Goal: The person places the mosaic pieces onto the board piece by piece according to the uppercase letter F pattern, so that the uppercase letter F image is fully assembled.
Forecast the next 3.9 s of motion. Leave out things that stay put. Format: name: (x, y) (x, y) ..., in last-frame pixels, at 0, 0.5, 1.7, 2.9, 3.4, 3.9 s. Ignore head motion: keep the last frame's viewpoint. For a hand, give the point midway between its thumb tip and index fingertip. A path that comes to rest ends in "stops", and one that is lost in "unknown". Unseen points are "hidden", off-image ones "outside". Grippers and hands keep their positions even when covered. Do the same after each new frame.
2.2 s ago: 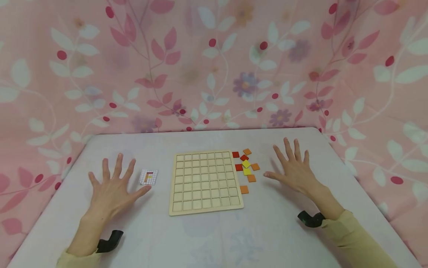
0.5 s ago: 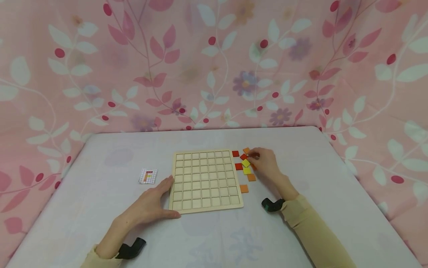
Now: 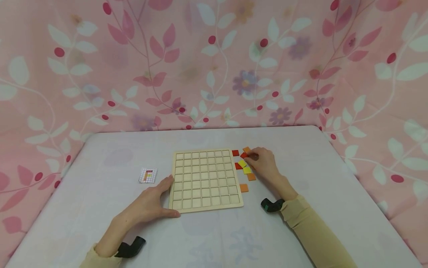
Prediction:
red square mosaic tile: (244, 156) (245, 155) (236, 154) (213, 153) (211, 158) (211, 160)
right hand: (244, 157) (246, 157) (237, 155) (215, 153) (213, 157) (212, 159)

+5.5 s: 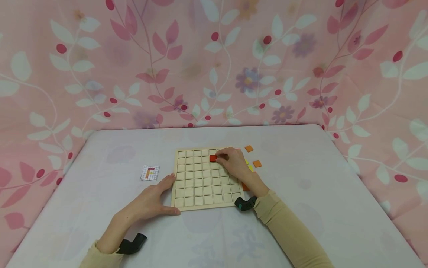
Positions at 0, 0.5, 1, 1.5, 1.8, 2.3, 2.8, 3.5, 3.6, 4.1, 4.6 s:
right hand: (214, 158) (214, 158) (225, 146) (238, 147) stops

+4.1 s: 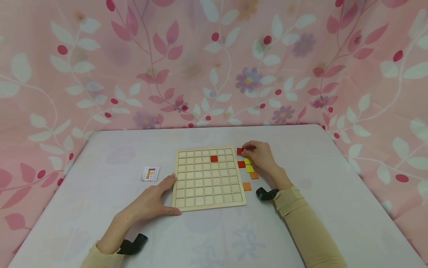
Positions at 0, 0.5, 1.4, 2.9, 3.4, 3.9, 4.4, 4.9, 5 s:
red square mosaic tile: (240, 151) (237, 150) (211, 149) (206, 159) stops
right hand: (241, 151) (238, 150) (212, 149) (206, 158) stops

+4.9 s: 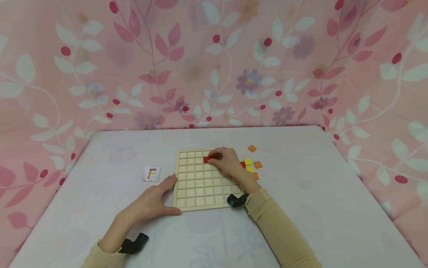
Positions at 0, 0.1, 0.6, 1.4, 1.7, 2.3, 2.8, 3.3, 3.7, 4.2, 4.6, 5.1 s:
right hand: (206, 159) (207, 159) (208, 156) (239, 154) (244, 159) stops

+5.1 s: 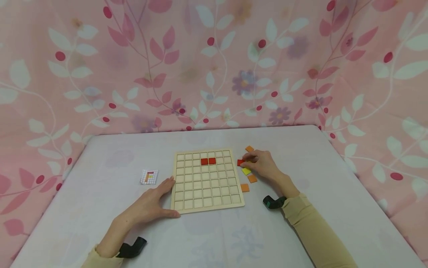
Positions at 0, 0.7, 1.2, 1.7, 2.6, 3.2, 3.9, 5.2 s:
red square mosaic tile: (241, 162) (237, 161) (234, 161) (217, 159) (197, 161) stops
right hand: (241, 163) (237, 162) (234, 163) (217, 158) (196, 161) (195, 161) (195, 162) (249, 156)

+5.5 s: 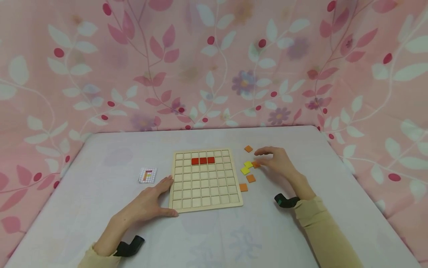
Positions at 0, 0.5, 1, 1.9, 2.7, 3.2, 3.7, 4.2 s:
orange square mosaic tile: (255, 165) (256, 164) (255, 164) (254, 160) (206, 164) (195, 169) stops
right hand: (254, 158) (255, 164) (257, 164) (255, 160) (205, 165) (194, 169) stops

